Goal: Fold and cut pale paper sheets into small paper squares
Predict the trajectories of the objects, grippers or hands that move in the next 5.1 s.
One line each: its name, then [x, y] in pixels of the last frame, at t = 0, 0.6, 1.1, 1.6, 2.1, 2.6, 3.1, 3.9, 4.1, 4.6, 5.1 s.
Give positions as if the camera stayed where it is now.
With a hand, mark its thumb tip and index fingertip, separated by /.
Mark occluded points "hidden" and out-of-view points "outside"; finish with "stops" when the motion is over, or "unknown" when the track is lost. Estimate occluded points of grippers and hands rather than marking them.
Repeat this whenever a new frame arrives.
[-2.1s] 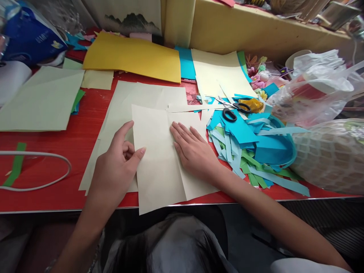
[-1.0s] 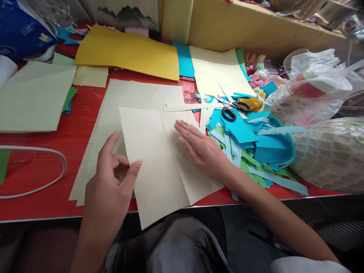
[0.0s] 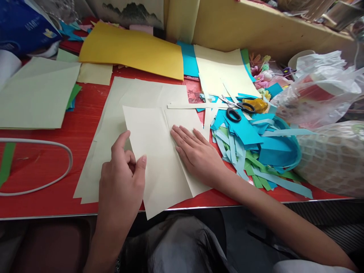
pale paper half-sheet: [156, 159] [157, 162] [157, 158] [154, 150] [154, 155] [153, 154] [146, 143] [149, 147] [149, 147] [144, 151] [146, 144]
pale paper half-sheet: [192, 152] [193, 153] [192, 151] [190, 149] [190, 148] [190, 147] [184, 144] [186, 141] [185, 141] [186, 141] [183, 141]
left hand: [144, 156]/[130, 132] [146, 158]/[134, 138] [152, 161]/[129, 138] [145, 159]/[130, 138] [146, 162]/[143, 141] [146, 163]/[141, 145] [144, 159]/[138, 143] [142, 164]/[145, 154] [141, 163]/[145, 155] [139, 165]/[145, 158] [141, 173]/[136, 158]

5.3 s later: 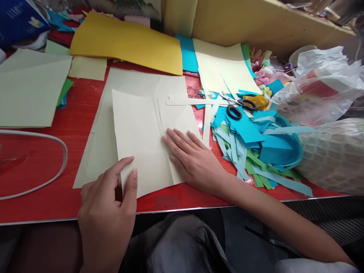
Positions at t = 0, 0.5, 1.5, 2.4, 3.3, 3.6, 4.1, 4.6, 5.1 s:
pale paper half-sheet: [141, 143] [138, 144] [130, 150] [121, 155] [132, 100] [129, 93] [125, 81] [179, 147] [180, 151]
pale paper half-sheet: [182, 140] [184, 138] [183, 138] [182, 139] [186, 146] [184, 145] [185, 145] [204, 164] [202, 160]
left hand: [137, 173]/[135, 159] [135, 182]/[138, 171] [133, 190]/[139, 181] [125, 196]/[131, 187] [132, 112]/[118, 94] unknown
right hand: [173, 157]/[163, 138] [176, 156]/[163, 137] [177, 155]/[162, 138] [168, 161]/[160, 137] [195, 140]/[194, 109] [191, 144]/[194, 106] [195, 139]/[192, 116] [200, 136]/[194, 117] [201, 114]/[188, 99]

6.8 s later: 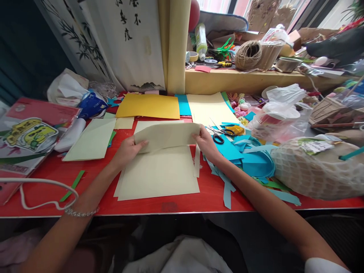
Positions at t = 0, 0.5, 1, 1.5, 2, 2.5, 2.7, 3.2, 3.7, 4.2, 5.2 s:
pale paper half-sheet: [167, 136] [80, 138] [91, 144] hidden hidden hidden hidden hidden hidden hidden hidden
pale paper half-sheet: [167, 135] [80, 138] [91, 144] hidden hidden hidden hidden hidden hidden hidden hidden
stack of pale paper rectangles: [92, 139] [92, 139] [94, 145] [91, 125] [150, 134] [156, 145] [157, 144] [156, 145] [121, 121] [116, 110] [118, 111]
large pale paper sheet: [160, 165] [160, 165] [160, 165] [160, 165] [160, 165] [160, 165] [160, 165] [160, 165] [160, 165] [160, 165] [153, 170]
long pale paper strip: [196, 134] [196, 134] [196, 134] [196, 134] [196, 134] [196, 134] [196, 134] [196, 134] [196, 134] [196, 134] [183, 134]
left hand: [150, 142]/[148, 142] [80, 145]/[71, 138] [86, 167]/[75, 143] [65, 143]/[67, 130] [123, 142]/[120, 139] [133, 151]/[134, 140] [130, 152]/[129, 138] [135, 153]/[133, 141] [115, 133]/[116, 130] [125, 118]/[124, 111] [149, 218]/[160, 188]
right hand: [193, 133]/[189, 127] [189, 137]/[189, 131] [187, 140]/[186, 133] [187, 141]/[186, 134] [182, 144]/[185, 117] [185, 140]/[185, 122] [188, 137]/[185, 128] [185, 143]/[181, 129] [186, 137]/[181, 129] [187, 141]/[179, 139] [193, 136]/[184, 136]

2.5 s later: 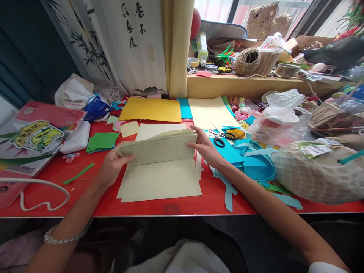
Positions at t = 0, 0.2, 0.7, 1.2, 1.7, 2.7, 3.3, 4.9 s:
stack of pale paper rectangles: [159, 148] [159, 146] [159, 147] [125, 124] [121, 114] stops
large pale paper sheet: [162, 173] [162, 173] [162, 173] [162, 173] [162, 173] [157, 172] [156, 166] [152, 177]
long pale paper strip: [184, 134] [184, 134] [184, 134] [184, 134] [184, 134] [185, 136] [193, 144] [204, 149]
left hand: [137, 153]/[138, 143] [135, 154]/[133, 141] [139, 155]/[137, 143] [120, 136]/[121, 133] [130, 121]/[129, 115] [152, 219]/[163, 189] [134, 204]/[153, 195] [114, 168]/[128, 170]
right hand: [188, 143]/[188, 125] [190, 140]/[187, 131] [188, 146]/[184, 132] [189, 140]/[184, 132] [189, 144]/[182, 142] [195, 139]/[187, 139] [214, 142]/[203, 143] [186, 219]/[182, 198]

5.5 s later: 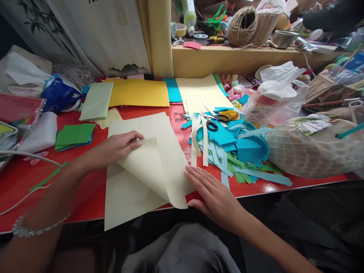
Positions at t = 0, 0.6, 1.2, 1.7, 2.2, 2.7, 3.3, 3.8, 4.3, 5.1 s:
large pale paper sheet: [152, 159] [152, 157] [154, 153] [156, 152] [160, 151] stops
left hand: [142, 143]/[143, 141] [159, 141]/[159, 142] [159, 135]/[160, 134] [161, 134]/[159, 135] [160, 133]/[159, 134] [159, 133]/[159, 133] [159, 133]/[159, 134] [160, 132]/[161, 134] stops
right hand: [187, 201]/[184, 173] [188, 208]/[176, 194] [184, 195]/[171, 182] [181, 214]/[178, 191] [181, 216]/[177, 199] [187, 209]/[178, 197] [186, 211]/[180, 199] [182, 216]/[179, 198] [185, 215]/[179, 199] [188, 214]/[179, 198]

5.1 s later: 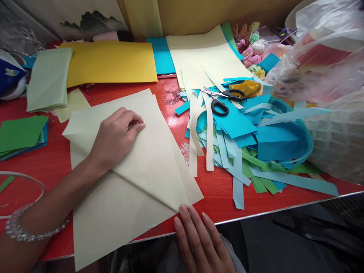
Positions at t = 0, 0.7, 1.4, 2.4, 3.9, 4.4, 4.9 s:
large pale paper sheet: [143, 153] [132, 148] [132, 150] [136, 147] [135, 155] [104, 158] [123, 151]
black-handled scissors: [221, 99] [221, 99] [221, 99] [221, 99] [221, 95] [224, 80] [241, 71]
left hand: [142, 124]/[146, 127] [171, 258]/[190, 231] [151, 232]/[173, 211] [78, 163]/[83, 138] [106, 165]/[87, 143] [55, 119]/[64, 95] [104, 121]/[107, 106]
right hand: [184, 247]/[172, 219] [183, 246]/[175, 220] [181, 242]/[173, 218] [186, 244]/[174, 218] [230, 107]/[231, 95] [240, 81]/[238, 69] [263, 68]/[247, 49]

